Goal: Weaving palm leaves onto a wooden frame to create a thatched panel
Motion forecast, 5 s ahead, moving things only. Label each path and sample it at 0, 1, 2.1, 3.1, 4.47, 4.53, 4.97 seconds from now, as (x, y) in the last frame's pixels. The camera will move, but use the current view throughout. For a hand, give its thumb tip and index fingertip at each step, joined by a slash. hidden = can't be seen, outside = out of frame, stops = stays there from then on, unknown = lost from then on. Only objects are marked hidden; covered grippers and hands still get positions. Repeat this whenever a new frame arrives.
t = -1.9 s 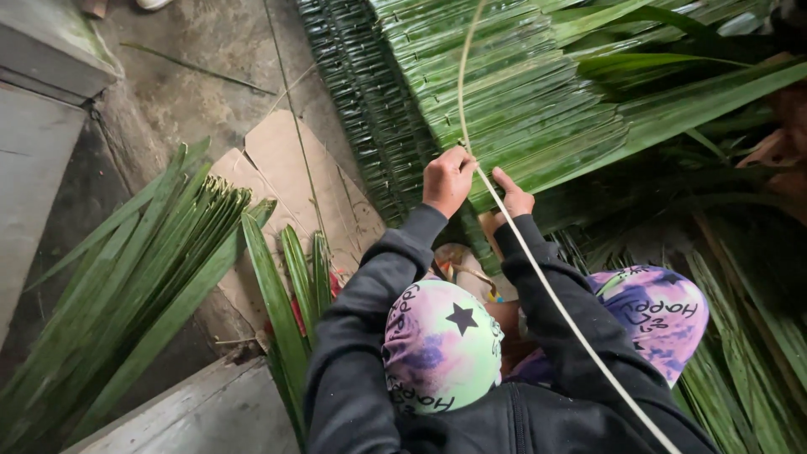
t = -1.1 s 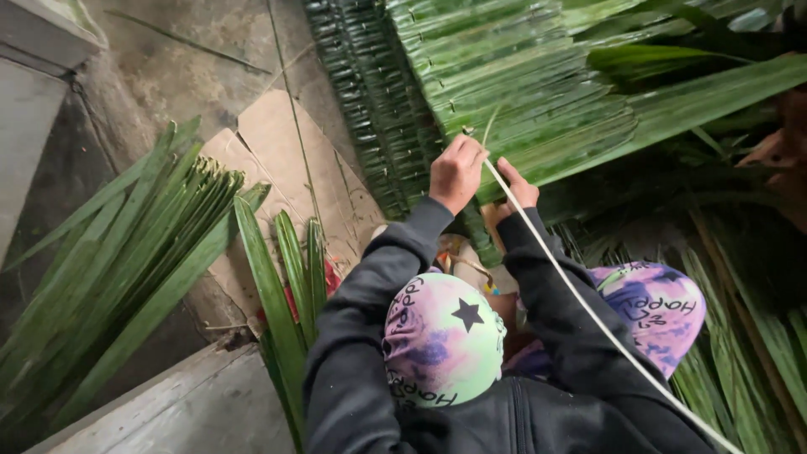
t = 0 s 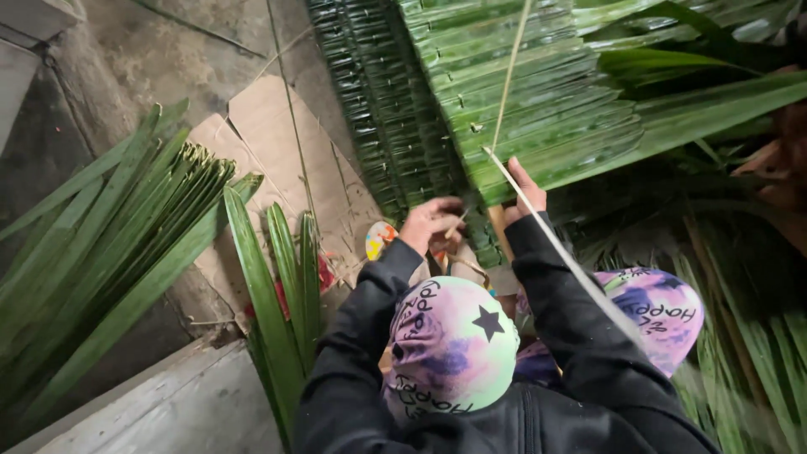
long thin pale binding strip: (580, 277) (596, 271) (590, 305) (603, 294) (599, 322) (598, 327) (502, 224)
thatched palm panel on wooden slat: (530, 95) (503, 77) (521, 92) (523, 90) (515, 72) (515, 74) (507, 63)
left hand: (462, 224)/(457, 201) (472, 207)/(472, 202) (477, 206)/(479, 191) (484, 205)/(486, 194) (493, 165)/(493, 162) (486, 161)/(490, 163) (397, 140)/(412, 150)

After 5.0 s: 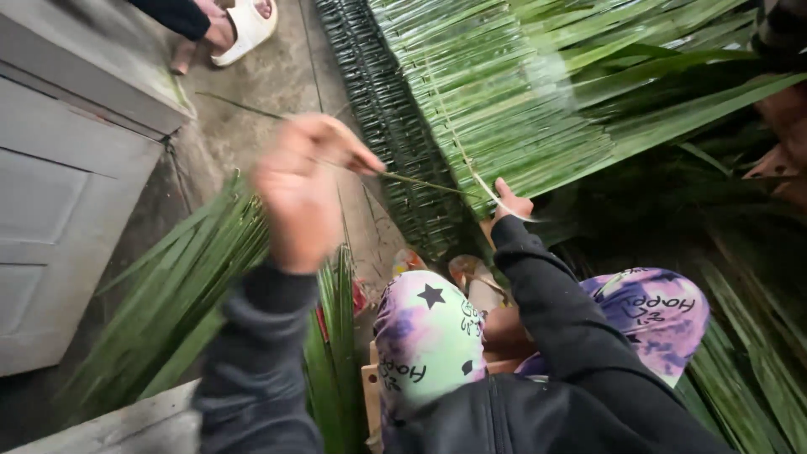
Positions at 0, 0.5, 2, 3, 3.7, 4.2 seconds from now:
long thin pale binding strip: (422, 184) (268, 129) (566, 177) (482, 140) (556, 110) (592, 180)
left hand: (340, 130)/(350, 136) outside/(4, 46) (482, 194)/(486, 186) (469, 195)/(462, 173) (512, 175)/(526, 171) (483, 126)/(475, 128)

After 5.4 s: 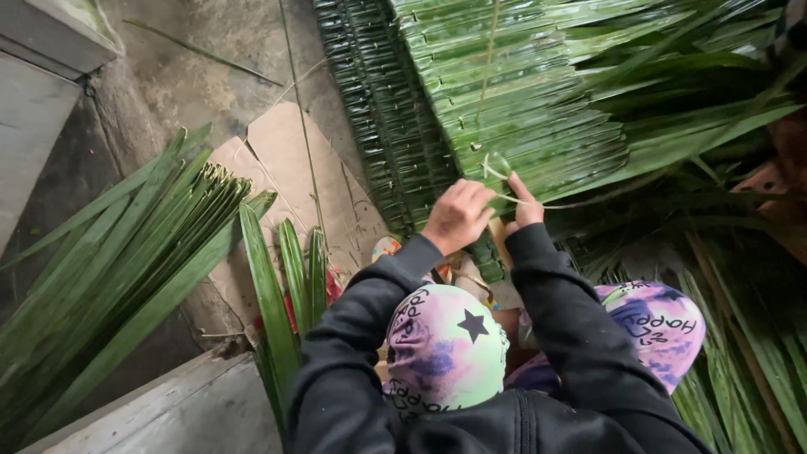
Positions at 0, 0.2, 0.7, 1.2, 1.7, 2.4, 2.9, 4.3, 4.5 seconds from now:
long thin pale binding strip: (580, 203) (597, 183) (645, 203) (607, 253) (510, 210) (521, 258) (551, 285) (556, 291) (547, 276)
thatched palm panel on wooden slat: (517, 101) (519, 101) (511, 98) (505, 96) (504, 96) (510, 94) (504, 87) (493, 129) (493, 129)
left hand: (495, 207)/(496, 191) (501, 203)/(499, 188) (489, 196)/(491, 199) (494, 201)/(496, 210) (577, 251)/(575, 251) (580, 354)/(569, 353) (641, 379)/(622, 389) (679, 413)/(712, 354) (640, 352)/(661, 309)
right hand: (516, 169)/(514, 179) (510, 193)/(516, 210) (496, 172)/(500, 164) (497, 158)/(495, 161) (499, 162)/(499, 153) (499, 161)/(495, 152) (491, 163)/(489, 156) (533, 192)/(534, 191) (508, 300)/(506, 282)

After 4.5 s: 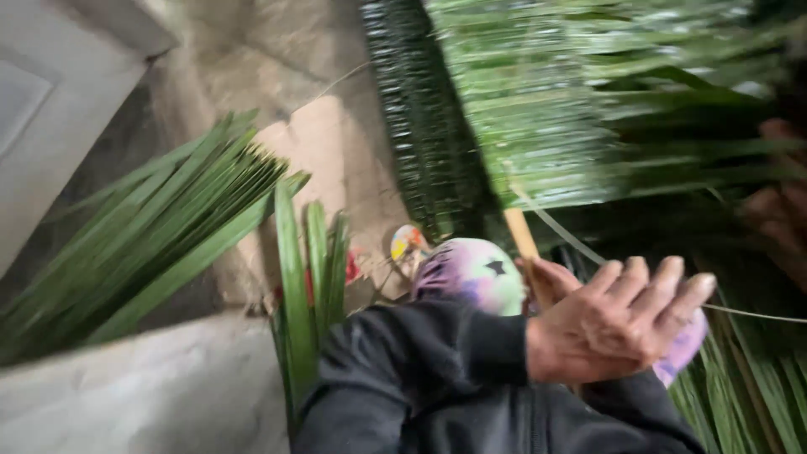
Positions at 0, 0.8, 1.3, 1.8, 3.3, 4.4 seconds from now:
long thin pale binding strip: (586, 250) (626, 222) stops
pair of long green palm leaves: (294, 284) (294, 284) (300, 307) (306, 283) (300, 290) (273, 327)
left hand: (674, 314)/(703, 270) (288, 294)/(289, 293) (336, 307)/(329, 293) (309, 298)/(302, 290) (284, 314)/(275, 295) (262, 339)/(250, 325)
right hand: (534, 282)/(536, 265) (617, 359)/(580, 342) (539, 292)/(542, 257) (551, 282)/(555, 251) (426, 266)/(401, 232) (308, 215)/(297, 156)

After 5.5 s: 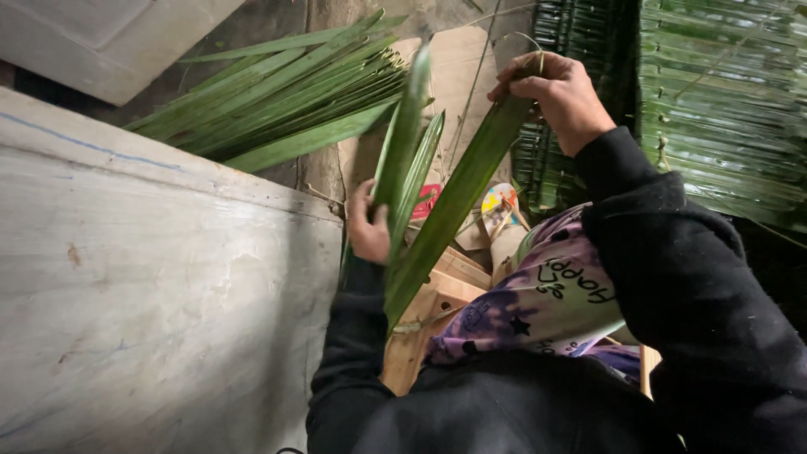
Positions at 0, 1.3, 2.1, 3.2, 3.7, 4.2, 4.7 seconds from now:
pair of long green palm leaves: (422, 214) (437, 170) (683, 244) (645, 231) (641, 238) (636, 219) (629, 225)
left hand: (383, 214)/(371, 183) (432, 208)/(414, 201) (782, 245)/(765, 245) (536, 175)/(612, 168) (594, 237)/(595, 217) (620, 201)/(622, 179) (594, 221)/(600, 205)
right hand: (519, 89)/(509, 77) (638, 273)/(629, 286) (694, 301)/(716, 280) (736, 245)/(723, 245) (701, 238)/(698, 239) (708, 236)/(707, 238) (699, 238)/(697, 244)

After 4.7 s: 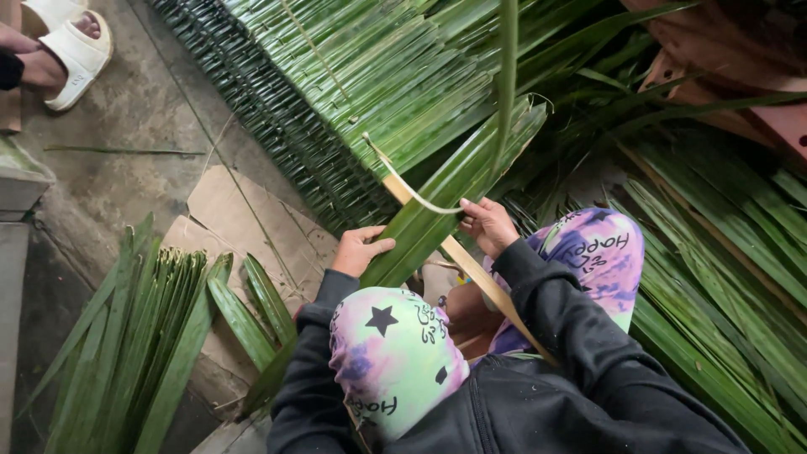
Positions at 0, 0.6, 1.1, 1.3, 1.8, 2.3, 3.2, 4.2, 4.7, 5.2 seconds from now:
pair of long green palm leaves: (416, 230) (417, 229) (415, 232) (416, 232) (398, 224) (384, 218) (389, 215) (386, 217) (388, 216) (409, 187)
left hand: (395, 246)/(390, 229) (397, 244)/(391, 230) (398, 244)/(392, 229) (399, 245)/(392, 230) (393, 224)/(383, 208) (393, 198)/(385, 185) (390, 204)/(381, 192) (389, 199)/(378, 188) (390, 198)/(377, 188) (394, 191)/(370, 199)
right hand: (461, 201)/(465, 203) (455, 204)/(457, 205) (454, 208)/(457, 210) (453, 208)/(458, 211) (445, 188)/(455, 193) (438, 160)/(455, 167) (411, 176)/(429, 186) (422, 174)/(433, 177) (420, 174)/(432, 179) (425, 169)/(436, 172)

